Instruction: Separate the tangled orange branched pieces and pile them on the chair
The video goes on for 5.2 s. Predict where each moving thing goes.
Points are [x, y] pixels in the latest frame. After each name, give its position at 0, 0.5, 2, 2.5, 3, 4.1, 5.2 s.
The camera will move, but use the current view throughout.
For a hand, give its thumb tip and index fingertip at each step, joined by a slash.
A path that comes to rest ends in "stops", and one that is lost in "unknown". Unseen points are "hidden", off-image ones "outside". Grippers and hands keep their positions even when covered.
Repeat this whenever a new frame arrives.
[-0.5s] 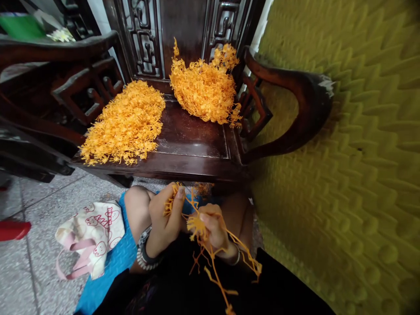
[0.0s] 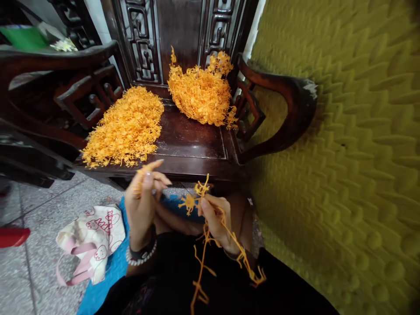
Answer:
orange branched stem, mostly bare: [210, 219] [206, 224] [233, 228] [250, 246] [271, 269] [196, 201] [190, 210]
small bunch of orange florets: [139, 182] [173, 197] [118, 99] hidden hidden hidden hidden
left hand: [142, 170]/[154, 165] [182, 186]/[181, 202] [127, 98]/[118, 90] [201, 221]/[204, 219] [193, 214]/[195, 211] [177, 193]/[177, 200] [169, 205]/[165, 194]
right hand: [203, 199]/[205, 221] [198, 208]/[201, 229] [227, 203]/[221, 204] unknown

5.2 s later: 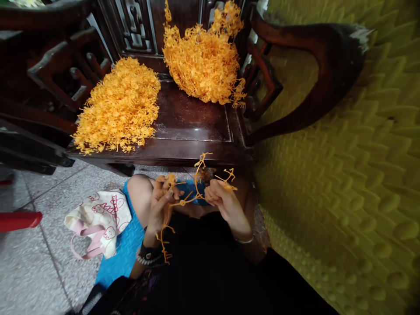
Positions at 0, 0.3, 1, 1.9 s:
orange branched stem, mostly bare: [194, 196] [195, 195] [237, 186] [200, 190]
left hand: [172, 192]/[167, 180] [146, 178]/[162, 181] [81, 147]/[107, 150] [183, 181]/[187, 190]
right hand: [211, 179]/[217, 195] [227, 173]/[231, 196] [262, 193]/[263, 212] [211, 185]/[198, 193]

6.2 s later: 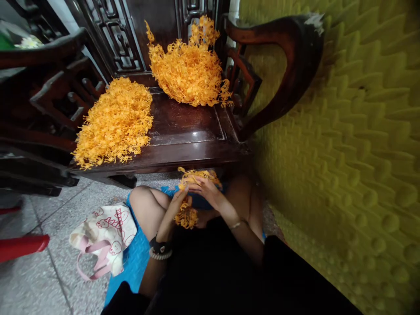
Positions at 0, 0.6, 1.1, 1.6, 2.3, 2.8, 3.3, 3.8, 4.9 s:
orange branched sprig with florets: [192, 191] [200, 191] [166, 212] [175, 224] [185, 218] [197, 238] [207, 225] [193, 220] [195, 235]
right hand: [203, 177]/[194, 178] [207, 190]/[207, 189] [188, 215]/[188, 185] [181, 222]/[178, 216] [186, 205]/[189, 215] [194, 220]/[205, 232] [210, 199]/[220, 210] [193, 206]/[200, 209] [194, 230]/[196, 234]

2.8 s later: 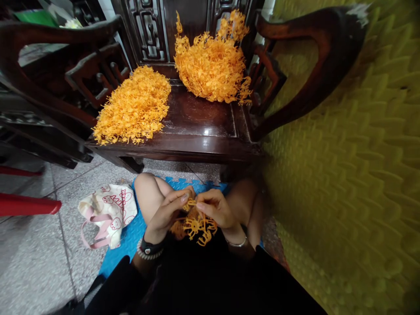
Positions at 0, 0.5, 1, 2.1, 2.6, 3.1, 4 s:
orange branched sprig with florets: [196, 222] [207, 212] [194, 206] [194, 219] [200, 213] [197, 205] [204, 221]
left hand: [189, 196]/[186, 207] [178, 193]/[183, 204] [182, 191]/[191, 191] unknown
right hand: [196, 204]/[204, 218] [214, 187]/[222, 201] [197, 192]/[202, 198] [194, 214]/[195, 219] [205, 193]/[205, 199] [200, 188]/[201, 195] [220, 195]/[218, 206]

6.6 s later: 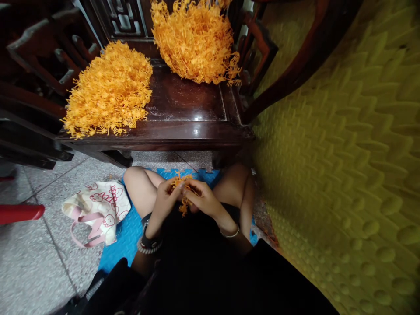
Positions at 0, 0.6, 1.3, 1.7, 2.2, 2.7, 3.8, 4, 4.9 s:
orange branched sprig with florets: [184, 191] [187, 194] [185, 194] [186, 200] [187, 205] [191, 194] [193, 203] [192, 196] [199, 191]
small bunch of orange florets: hidden [168, 182] [172, 187] [175, 190] [174, 191] [174, 191] [169, 194] [161, 189] [98, 52]
left hand: [181, 180]/[179, 190] [173, 177]/[177, 185] [191, 184]/[193, 185] [185, 184]/[183, 197] unknown
right hand: [181, 188]/[183, 193] [201, 172]/[198, 182] [189, 178]/[182, 178] [191, 177]/[191, 184] [188, 182]/[194, 191] [206, 173]/[202, 179] [199, 179]/[201, 179] [213, 171]/[216, 171] [230, 170]/[228, 182]

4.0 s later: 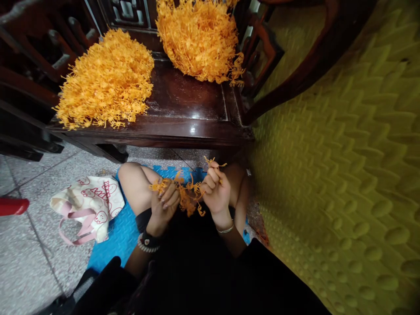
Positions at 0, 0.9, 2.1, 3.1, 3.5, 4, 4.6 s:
orange branched sprig with florets: [192, 194] [199, 189] [210, 182] [202, 193] [196, 176] [196, 187] [212, 184]
small bunch of orange florets: [161, 186] [98, 37] [98, 35] hidden hidden hidden hidden
left hand: [165, 178]/[164, 195] [109, 40]/[103, 47] [96, 43]/[106, 51] [210, 175]/[210, 172] [191, 160]/[189, 151] [193, 162]/[194, 167] [187, 157]/[187, 169]
right hand: [214, 170]/[216, 170] [231, 169]/[228, 181] [231, 168]/[226, 177] [261, 131]/[231, 124] [208, 172]/[191, 159] [197, 159]/[199, 172] [222, 143]/[210, 149]

